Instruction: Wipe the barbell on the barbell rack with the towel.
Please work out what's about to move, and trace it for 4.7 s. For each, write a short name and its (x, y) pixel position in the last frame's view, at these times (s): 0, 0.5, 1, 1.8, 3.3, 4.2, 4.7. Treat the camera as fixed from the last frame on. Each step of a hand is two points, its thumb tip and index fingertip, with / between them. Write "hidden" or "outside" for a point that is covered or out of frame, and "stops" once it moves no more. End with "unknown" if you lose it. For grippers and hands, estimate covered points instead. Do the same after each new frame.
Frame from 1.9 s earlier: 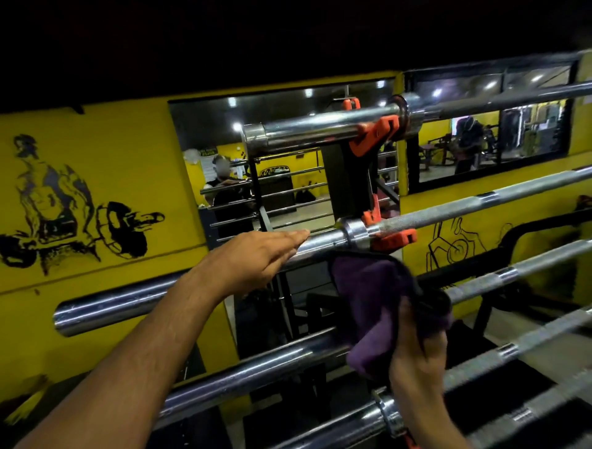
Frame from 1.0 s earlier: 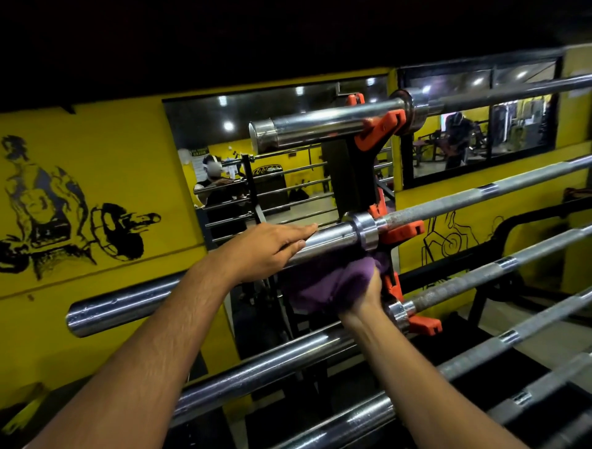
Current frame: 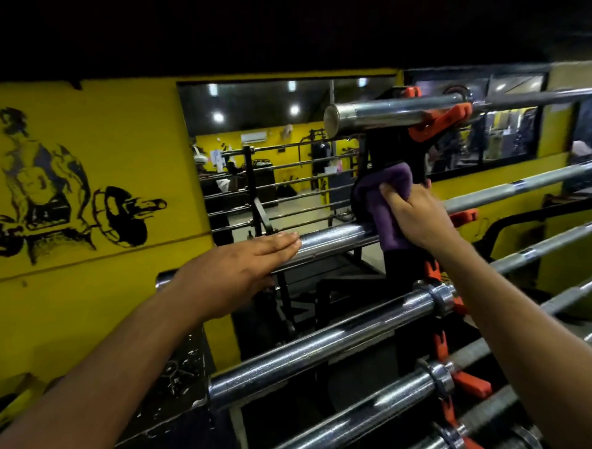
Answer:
purple towel: (385, 202) (373, 211) (370, 234) (357, 218) (290, 240) (328, 320) (208, 251)
left hand: (269, 281)/(303, 239) (264, 282)/(291, 236) (264, 280)/(289, 234) (262, 281)/(289, 235) (199, 290)/(214, 249) (162, 256)/(198, 221) (319, 235)/(328, 231)
right hand: (393, 181)/(393, 199) (363, 197)/(379, 203) (369, 231)/(376, 215) (340, 205)/(358, 203) (270, 230)/(283, 231) (335, 283)/(337, 273) (208, 254)/(202, 243)

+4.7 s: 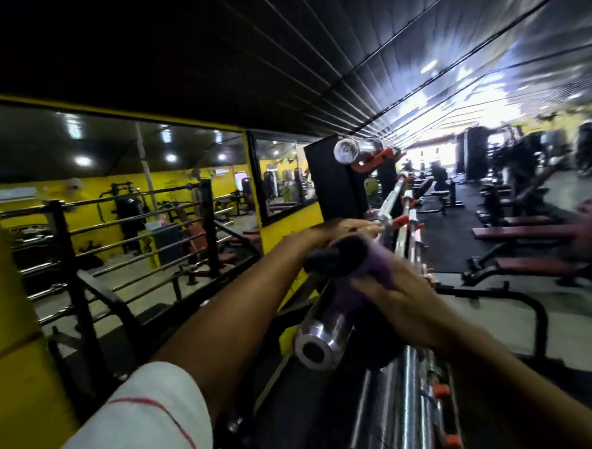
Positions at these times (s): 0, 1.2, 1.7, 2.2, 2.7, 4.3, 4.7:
purple towel: (356, 273) (319, 292) outside outside outside outside outside
right hand: (352, 278)/(338, 269) (293, 278)/(300, 283) unknown

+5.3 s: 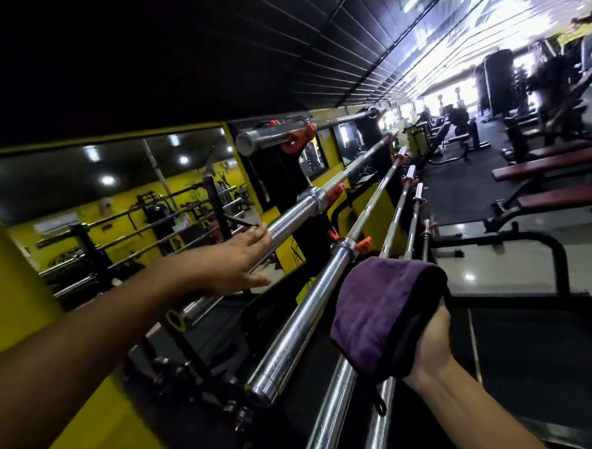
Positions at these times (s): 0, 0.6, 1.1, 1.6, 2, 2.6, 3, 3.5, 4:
purple towel: (387, 315) (310, 208) (294, 221) (292, 223) (286, 224) (276, 245) (251, 267) (234, 282) (232, 310)
left hand: (273, 271)/(274, 223) (260, 260)/(265, 222) (257, 261)/(263, 226) (245, 271)/(252, 234) (242, 265)/(249, 233) (211, 289)/(219, 251) (197, 306)/(208, 262) (200, 306)/(209, 263) (188, 299)/(211, 262)
right hand: (424, 273)/(375, 271) (291, 189)/(298, 210) (311, 190)/(296, 200) (309, 192)/(294, 203) (305, 196)/(287, 204) (278, 203)/(272, 220) (241, 234)/(237, 250) (250, 244)/(210, 266) (235, 251)/(206, 269)

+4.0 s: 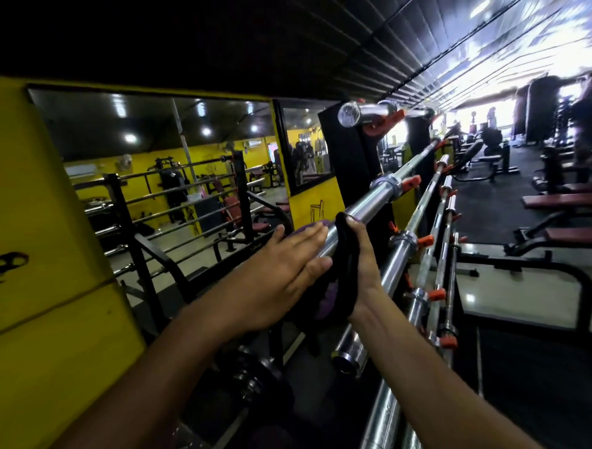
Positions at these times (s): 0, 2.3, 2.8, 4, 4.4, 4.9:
purple towel: (335, 276) (388, 419) outside hidden hidden outside
left hand: (324, 253)/(331, 223) (379, 257)/(389, 255) outside outside outside outside
right hand: (345, 218)/(312, 231) (442, 338)/(387, 343) outside unknown

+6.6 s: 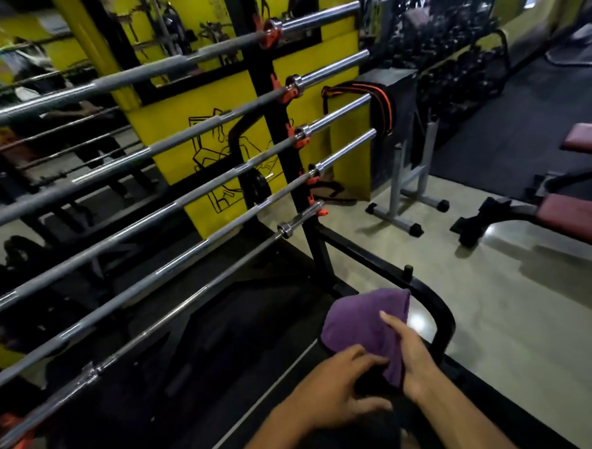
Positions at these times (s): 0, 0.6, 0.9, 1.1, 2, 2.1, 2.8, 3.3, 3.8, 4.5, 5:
purple towel: (367, 329) (369, 170) (362, 125) (365, 100) (350, 59) (352, 58) (347, 58) (350, 55) (336, 68) (334, 68) (323, 72)
left hand: (387, 387)/(383, 350) (313, 165)/(305, 148) (293, 128)/(292, 110) (292, 101)/(295, 83) (316, 78)/(321, 65) (316, 78)/(322, 64) (318, 75)/(322, 63) (317, 78)/(322, 65) (309, 76)/(312, 73) (308, 78)/(311, 75) (295, 81)/(299, 71)
right hand: (376, 311)/(365, 321) (379, 159)/(369, 158) (371, 115)/(364, 114) (371, 93)/(365, 93) (352, 55)/(352, 52) (355, 53)/(355, 53) (345, 54)/(343, 57) (352, 44)/(348, 44) (325, 62)/(326, 66) (333, 56)/(329, 60) (318, 60)/(315, 63)

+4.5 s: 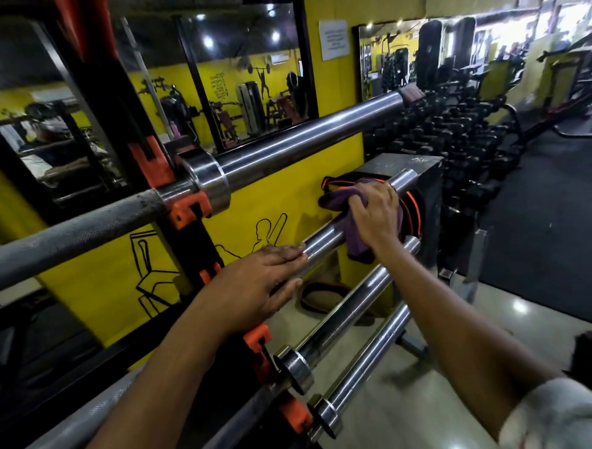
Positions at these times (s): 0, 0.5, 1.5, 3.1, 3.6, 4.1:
purple towel: (356, 218) (336, 236) (302, 263) (434, 399) (425, 314) (421, 267)
left hand: (299, 281)/(308, 254) (262, 305)/(274, 262) (257, 298)/(267, 262) (482, 444)/(474, 409) (379, 318)/(395, 269) (335, 258)/(347, 214)
right hand: (354, 198)/(344, 200) (323, 216)/(316, 213) (297, 253)/(282, 246) (471, 385)/(428, 382) unknown

